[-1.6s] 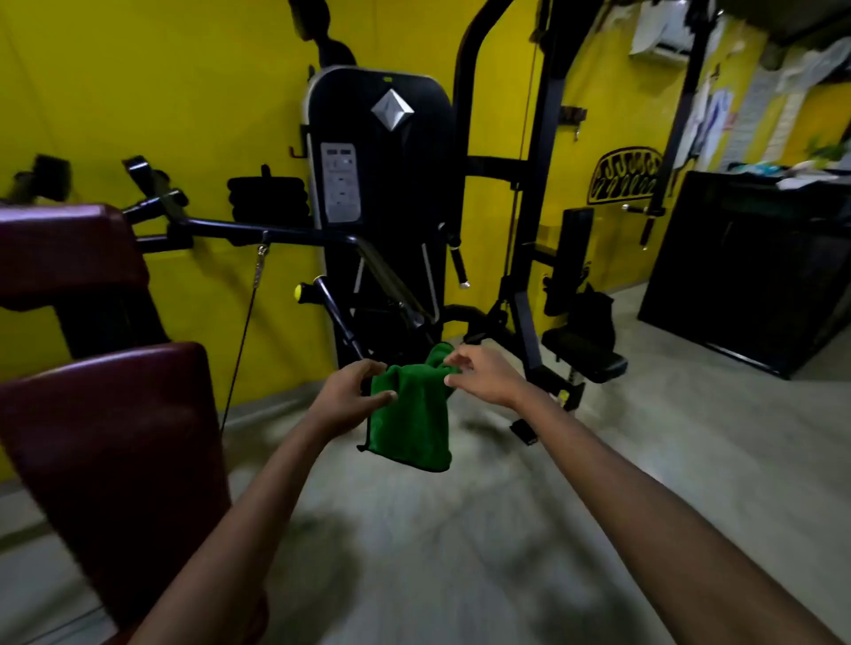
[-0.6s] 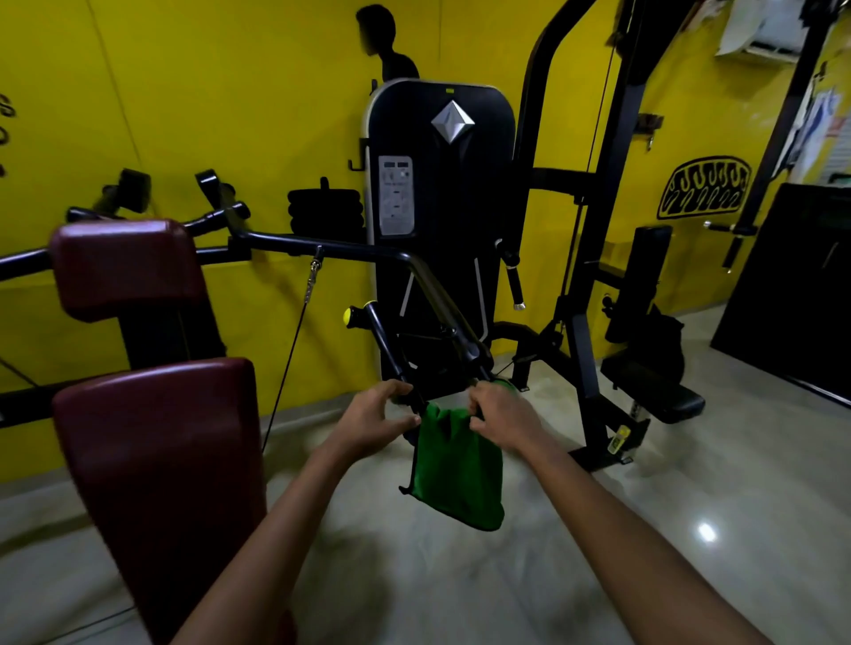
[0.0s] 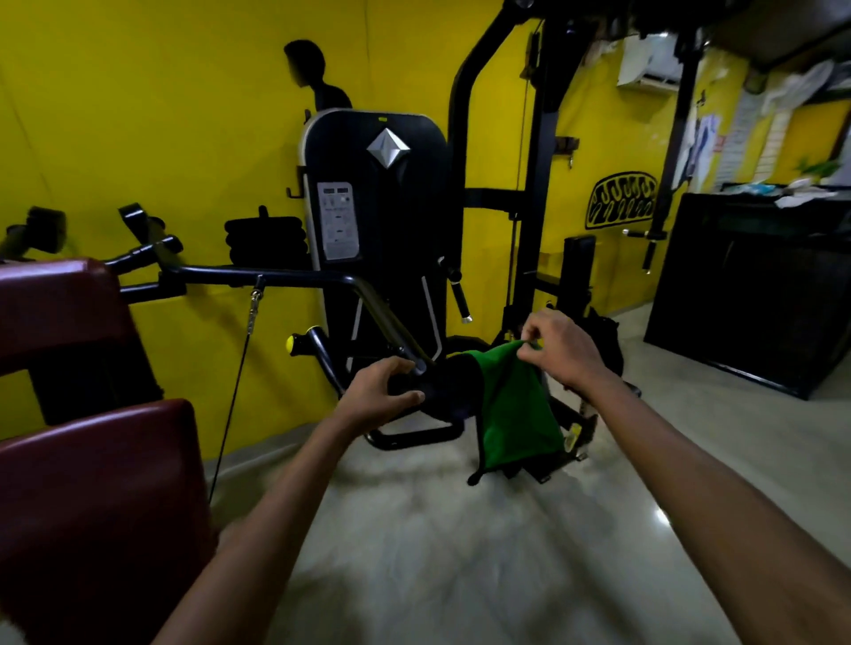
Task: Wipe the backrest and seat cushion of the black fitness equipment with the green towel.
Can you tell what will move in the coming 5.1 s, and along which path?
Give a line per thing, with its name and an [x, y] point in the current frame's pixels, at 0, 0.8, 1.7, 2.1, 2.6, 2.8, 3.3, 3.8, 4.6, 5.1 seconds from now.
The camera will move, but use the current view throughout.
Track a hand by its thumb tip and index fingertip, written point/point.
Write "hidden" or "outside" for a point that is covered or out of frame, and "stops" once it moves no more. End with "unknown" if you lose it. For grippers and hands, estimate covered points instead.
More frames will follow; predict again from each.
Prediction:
green and black towel: [499, 406] [651, 365] [638, 305] [639, 284] [635, 277] [634, 276] [636, 259] [642, 256] [631, 280] [630, 261]
left hand: [421, 393]/[412, 364] [588, 341]/[575, 325] [605, 289]/[600, 282] [622, 267]/[619, 260] [629, 236]/[628, 236] [630, 232]/[625, 232] [626, 252]/[619, 245] [632, 253]/[624, 246] [624, 247]/[623, 242] [588, 237]/[585, 235]
right hand: [521, 348]/[526, 343] [665, 331]/[670, 324] [646, 283]/[651, 279] [641, 258]/[646, 255] [632, 255]/[630, 250] [629, 250]/[631, 247] [633, 230]/[631, 230] [641, 225]/[644, 214] [628, 245]/[623, 239] [654, 222]/[662, 227]

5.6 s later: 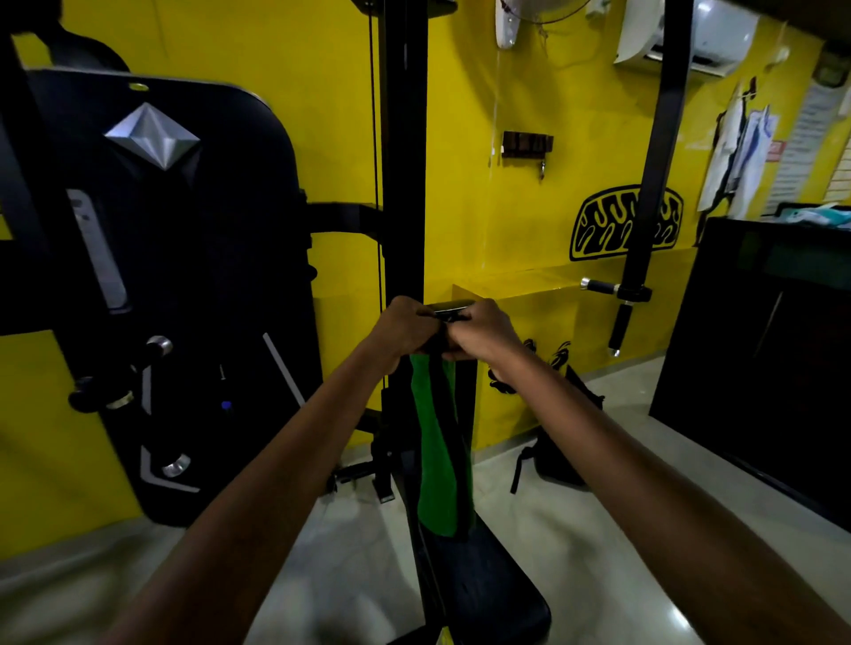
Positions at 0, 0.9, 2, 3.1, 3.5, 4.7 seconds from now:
green and black towel: [440, 436] [453, 399] [431, 381] [465, 362] [457, 362] [465, 326]
left hand: [441, 330]/[440, 331] [422, 334]/[404, 288] [417, 299]/[402, 300] [450, 321]/[434, 293] [448, 299]/[444, 290] [456, 321]/[464, 318]
right hand: [445, 330]/[439, 334] [445, 308]/[461, 290] [459, 315]/[479, 316] [452, 298]/[469, 283] [485, 379]/[483, 353] [454, 386]/[463, 300]

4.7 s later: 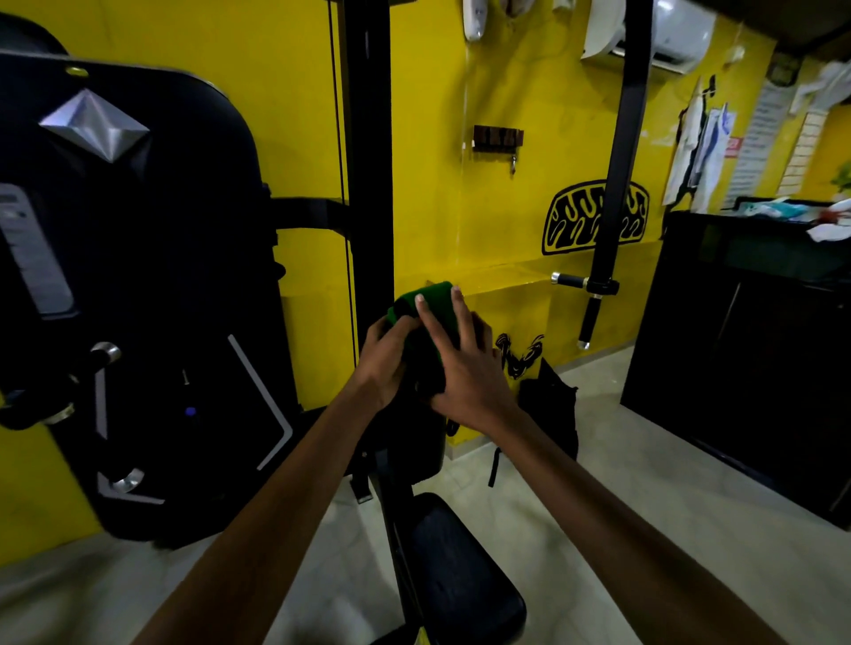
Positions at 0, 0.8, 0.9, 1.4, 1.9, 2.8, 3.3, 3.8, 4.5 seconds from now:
green and black towel: [427, 326] [430, 319] [443, 310] [431, 294] [434, 296] [433, 317] [417, 331] [423, 318] [441, 301]
left hand: [417, 321]/[426, 317] [410, 321]/[409, 311] [409, 321]/[406, 302] [412, 323]/[406, 315] [427, 312]/[413, 300] [417, 300]/[431, 291] [417, 303]/[432, 292] [415, 301]/[430, 291] [412, 297]/[416, 292]
right hand: [417, 388]/[423, 299] [441, 338]/[440, 290] [449, 327]/[448, 283] [442, 312]/[431, 274] [445, 313]/[438, 276] [425, 337]/[448, 304] [405, 353]/[430, 319] [420, 343]/[436, 304] [453, 316]/[443, 278]

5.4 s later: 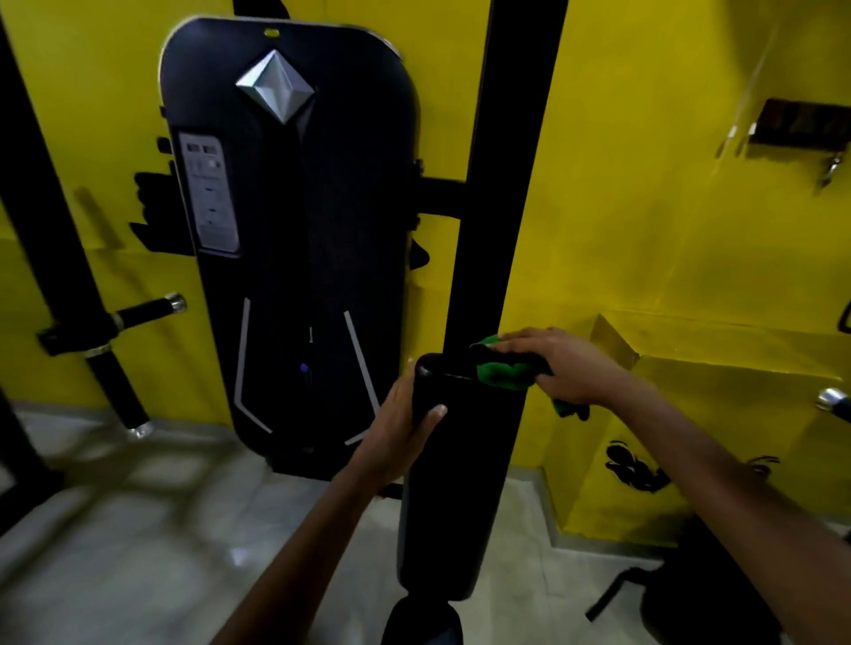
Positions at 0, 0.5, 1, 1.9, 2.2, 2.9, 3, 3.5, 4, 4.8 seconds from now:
green and black towel: [512, 368] [525, 450] [514, 482] [510, 490] [502, 530] [496, 553] [489, 574] [477, 601] [502, 565] [534, 430]
left hand: [443, 399]/[432, 349] [515, 382]/[515, 352] [502, 404]/[517, 366] [484, 456]/[499, 415] [480, 471]/[493, 433] [461, 509]/[476, 477] [461, 512]/[475, 480] [455, 514]/[471, 484] [453, 501]/[470, 465] [457, 426]/[481, 380]
right hand: [541, 374]/[495, 342] [518, 455]/[524, 413] [514, 481]/[528, 443] [507, 505]/[522, 465] [499, 533]/[508, 491] [494, 568]/[500, 527] [485, 583]/[490, 543] [468, 601]/[474, 573] [501, 570]/[514, 537] [530, 448]/[558, 398]

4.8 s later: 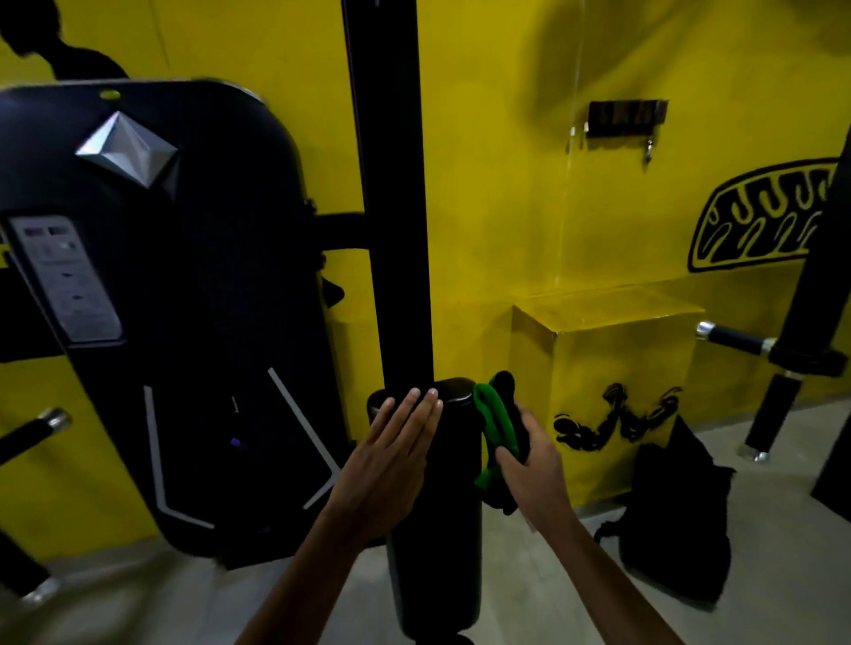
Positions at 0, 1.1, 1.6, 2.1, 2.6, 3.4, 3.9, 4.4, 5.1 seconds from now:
green and black towel: [496, 434] [472, 408] [406, 386] [356, 439] [360, 475] [364, 523] [366, 550] [379, 569] [384, 607]
left hand: [426, 455]/[436, 402] [400, 431]/[422, 391] [395, 475]/[360, 429] [399, 518]/[361, 488] [407, 539]/[369, 516] [407, 579]/[375, 565] [413, 604]/[377, 591] [418, 611]/[383, 601] outside
right hand: [497, 451]/[508, 396] [477, 436]/[487, 370] [437, 404]/[386, 364] [369, 425]/[332, 456] [349, 472]/[333, 479] [354, 521]/[343, 510] [357, 562]/[336, 546] [373, 588]/[352, 581] [384, 615]/[363, 600]

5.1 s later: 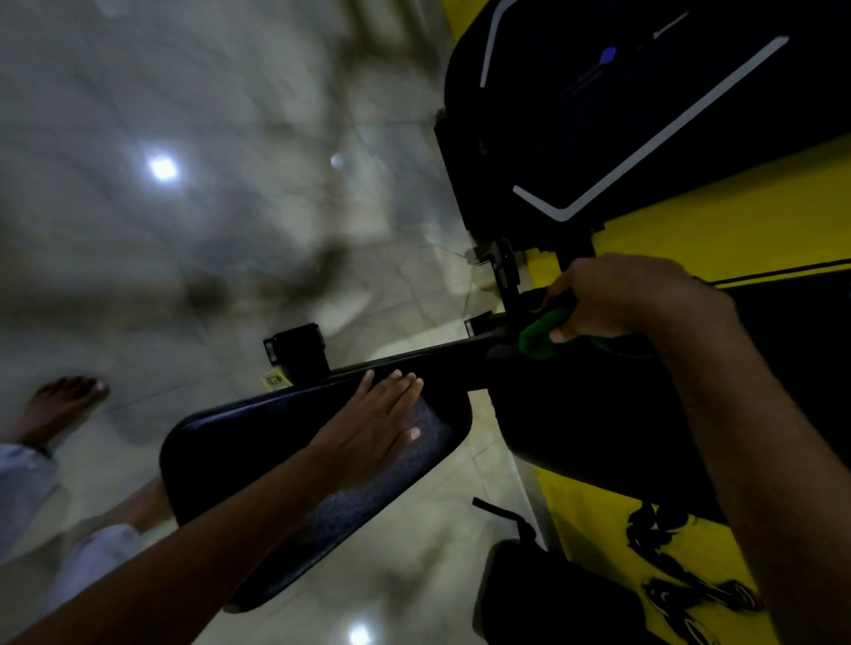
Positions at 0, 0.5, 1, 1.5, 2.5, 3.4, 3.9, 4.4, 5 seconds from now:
green and black towel: [545, 331] [497, 343] [509, 330] [491, 348] outside hidden hidden outside outside
left hand: [415, 426]/[406, 399] [379, 427]/[387, 385] [376, 428]/[384, 390] [363, 430]/[375, 389] [631, 396]/[657, 356] unknown
right hand: [544, 336]/[541, 294] [502, 342]/[497, 312] [464, 368]/[463, 353] [447, 387]/[451, 346] outside unknown

